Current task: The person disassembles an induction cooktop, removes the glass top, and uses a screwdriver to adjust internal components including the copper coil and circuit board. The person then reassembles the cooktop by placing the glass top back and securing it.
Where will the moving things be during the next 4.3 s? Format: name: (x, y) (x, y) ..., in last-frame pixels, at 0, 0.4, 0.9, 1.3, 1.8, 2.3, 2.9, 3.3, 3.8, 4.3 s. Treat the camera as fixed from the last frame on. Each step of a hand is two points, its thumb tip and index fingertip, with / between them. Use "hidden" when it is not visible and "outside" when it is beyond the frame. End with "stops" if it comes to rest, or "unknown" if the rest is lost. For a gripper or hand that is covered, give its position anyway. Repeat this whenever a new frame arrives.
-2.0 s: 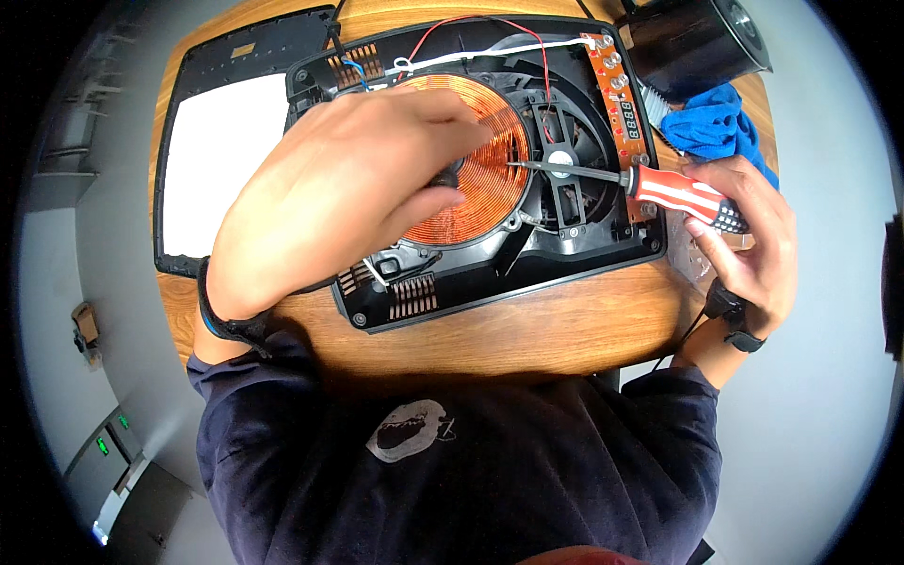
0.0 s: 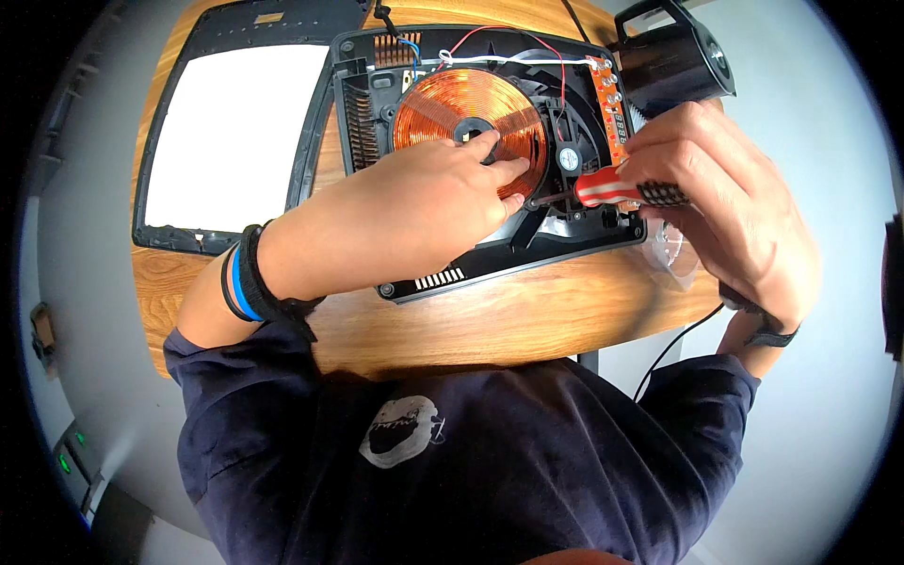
red and white flag-pattern screwdriver: (607, 188) (612, 181) (620, 179) (616, 182) (621, 184) (618, 187) (656, 179) (697, 165) (643, 176) (634, 213)
left hand: (468, 224)/(518, 191) (470, 226)/(522, 188) (472, 227)/(516, 190) (470, 228)/(516, 190) (471, 226)/(517, 188) (468, 228)/(511, 190) (464, 228)/(510, 187) (453, 253)/(507, 190) (434, 261)/(496, 195) (446, 230)/(494, 175)
right hand: (630, 219)/(648, 145) (637, 198)/(647, 140) (633, 196)/(650, 142) (637, 200)/(645, 152) (650, 210)/(650, 154) (642, 237)/(658, 167) (675, 190)/(712, 153) (703, 171)/(722, 166) (650, 210)/(660, 178) (634, 233)/(638, 199)

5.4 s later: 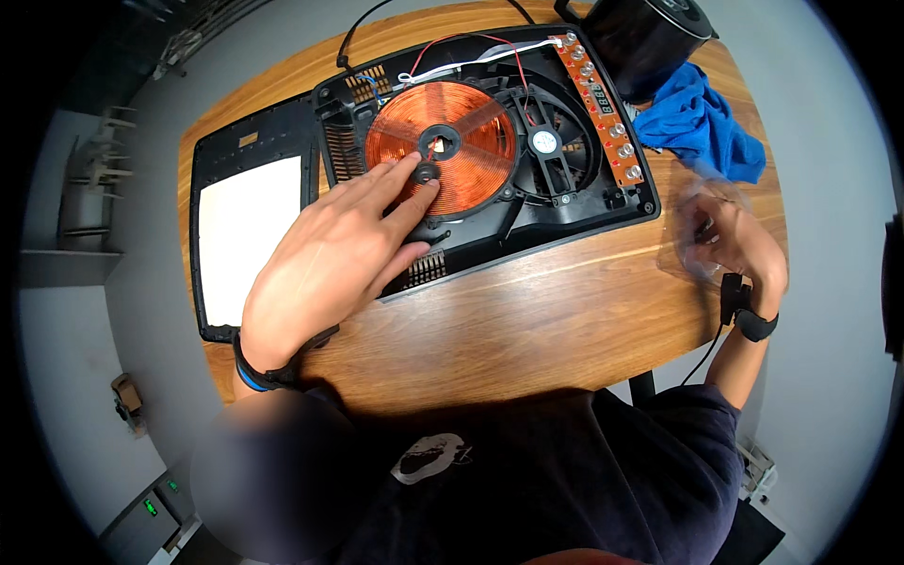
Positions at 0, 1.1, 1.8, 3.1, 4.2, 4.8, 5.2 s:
black power cord: (381, 4) (381, 4) (381, 4) (381, 4) outside outside (353, 11)
small round black sensor cap: (427, 174) (442, 141) stops
clear plastic container: (709, 226) (691, 228) (691, 226) (724, 204) (749, 200) stops
left hand: (419, 244)/(427, 181) (438, 148)/(430, 130) (441, 148)/(435, 139) (351, 130)/(354, 76) (366, 57)/(352, 28) (327, 66)/(326, 48) (286, 133)/(284, 111)
right hand: (699, 256)/(692, 213) (695, 241)/(693, 208) (685, 220)/(688, 195) (716, 214)/(710, 182) (627, 167)/(606, 122) stops

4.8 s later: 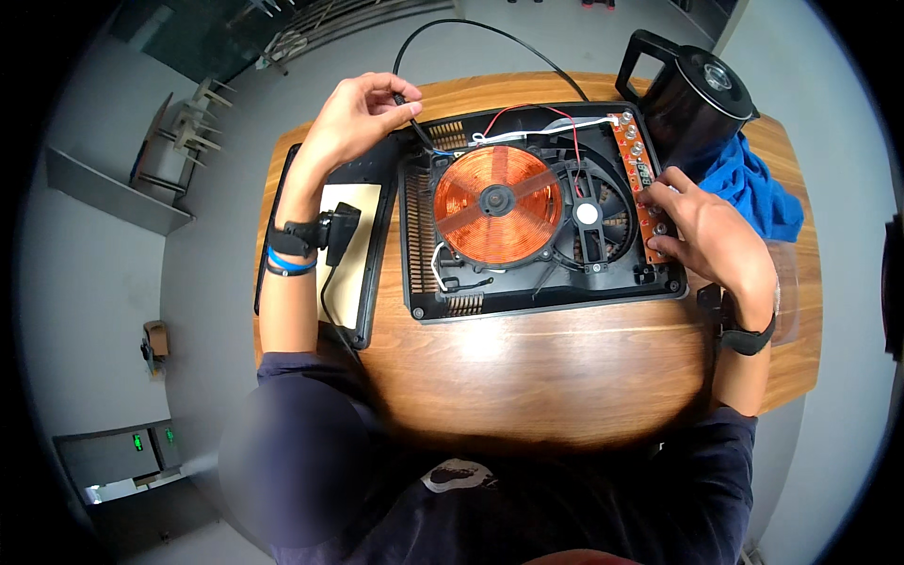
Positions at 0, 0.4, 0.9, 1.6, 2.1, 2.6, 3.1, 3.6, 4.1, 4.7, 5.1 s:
black power cord: (473, 23) (438, 74) (405, 184) (400, 120) (442, 78) (545, 89) (536, 93) (453, 66) (355, 73) (298, 144) (273, 162)
left hand: (414, 113)/(414, 97) (372, 164)/(372, 144) (412, 198)/(404, 178) (367, 245)/(369, 214) (406, 187)/(414, 167) (520, 99)/(538, 85) (523, 92)/(532, 85) (428, 64)/(433, 56) (337, 75)/(337, 66) (302, 147)/(291, 149) (274, 172)/(275, 174)

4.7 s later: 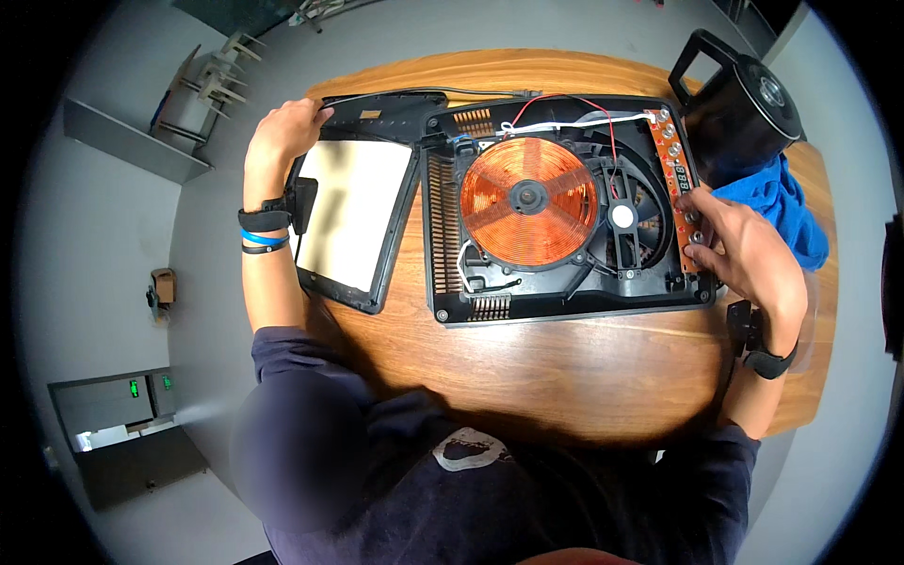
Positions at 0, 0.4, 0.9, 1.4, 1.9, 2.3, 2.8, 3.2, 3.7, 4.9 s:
black power cord: (322, 105) (295, 121) (394, 140) (287, 167) (281, 172) (279, 179) (282, 180) (282, 176) (285, 173) (290, 171)
left hand: (326, 108)/(315, 109) (295, 132)/(296, 134) (367, 151)/(362, 118) (409, 153)/(406, 138) (422, 150)/(413, 130) (421, 145)/(420, 128) (421, 146)/(418, 131) (419, 142)/(424, 131) (424, 141)/(427, 130) (405, 155)/(435, 146)

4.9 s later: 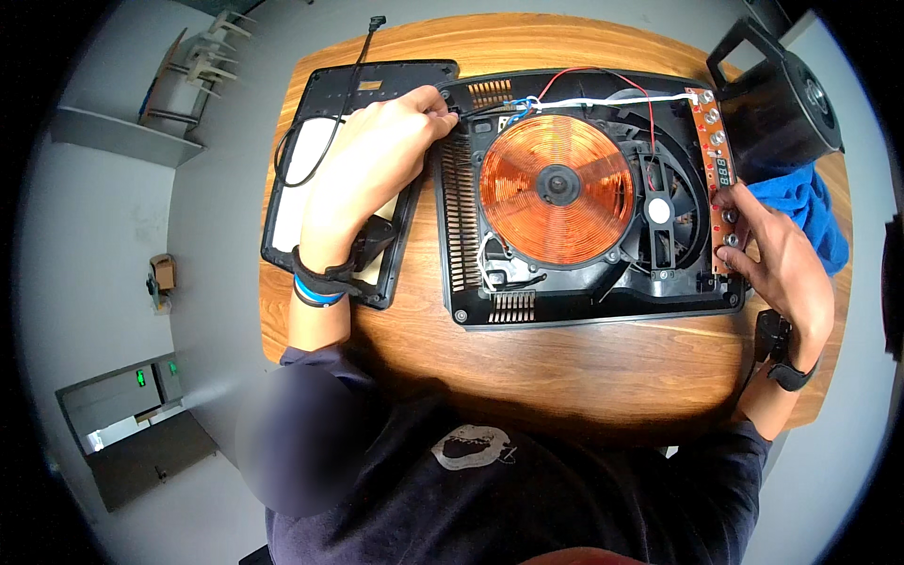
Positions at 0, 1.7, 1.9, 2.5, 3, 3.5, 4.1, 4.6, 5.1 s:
black glass cooktop cover: (353, 181) (353, 181) (353, 181) (361, 181) (369, 179) (375, 174) (376, 167) (374, 171) (380, 174)
black power cord: (277, 167) (285, 171) (284, 171) (235, 195) stops
left hand: (415, 130)/(449, 119) (318, 171)/(306, 166) (315, 169)/(305, 165) (295, 189)/(277, 166) (268, 177)/(267, 171) (321, 167)/(289, 150) (323, 174)/(295, 161) (320, 161)/(296, 148) (317, 159)/(313, 166)

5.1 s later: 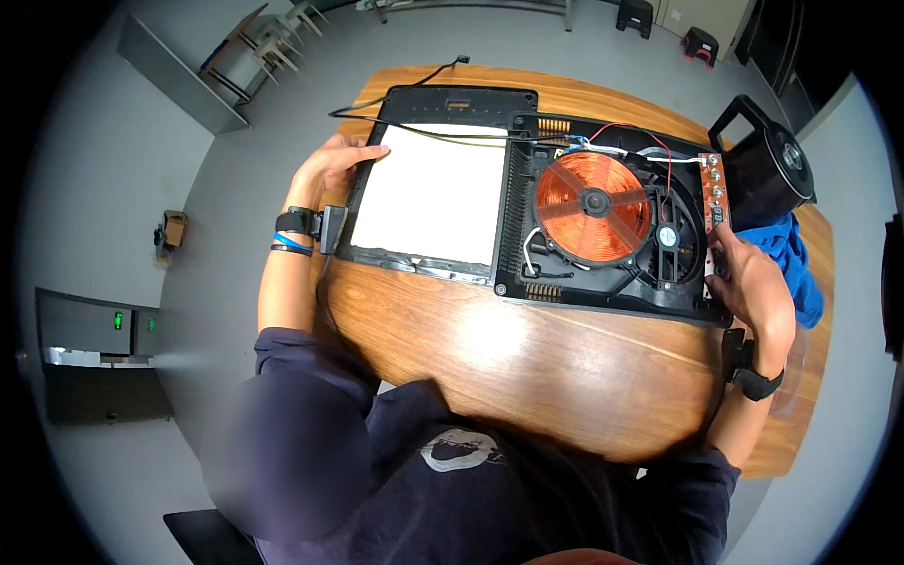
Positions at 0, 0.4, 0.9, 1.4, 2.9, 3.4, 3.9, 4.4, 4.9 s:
black glass cooktop cover: (434, 181) (407, 182) (295, 159) (284, 87) (502, 185) (504, 184) (499, 183) (598, 184) (651, 247)
left hand: (388, 148)/(378, 155) (342, 151)/(345, 162) (215, 153)/(226, 157) (233, 85)/(220, 78) (486, 257)/(501, 237) (485, 262)/(500, 240) (432, 276)/(452, 201) (412, 294)/(433, 183) (498, 277)/(493, 254)
right hand: (716, 282)/(717, 241) (716, 282)/(716, 241) (715, 283)/(718, 241) (713, 285)/(716, 240) (707, 269)/(714, 241) (601, 175)/(618, 146) (576, 155)/(573, 151) (760, 200)/(749, 179) (778, 259)/(777, 241)

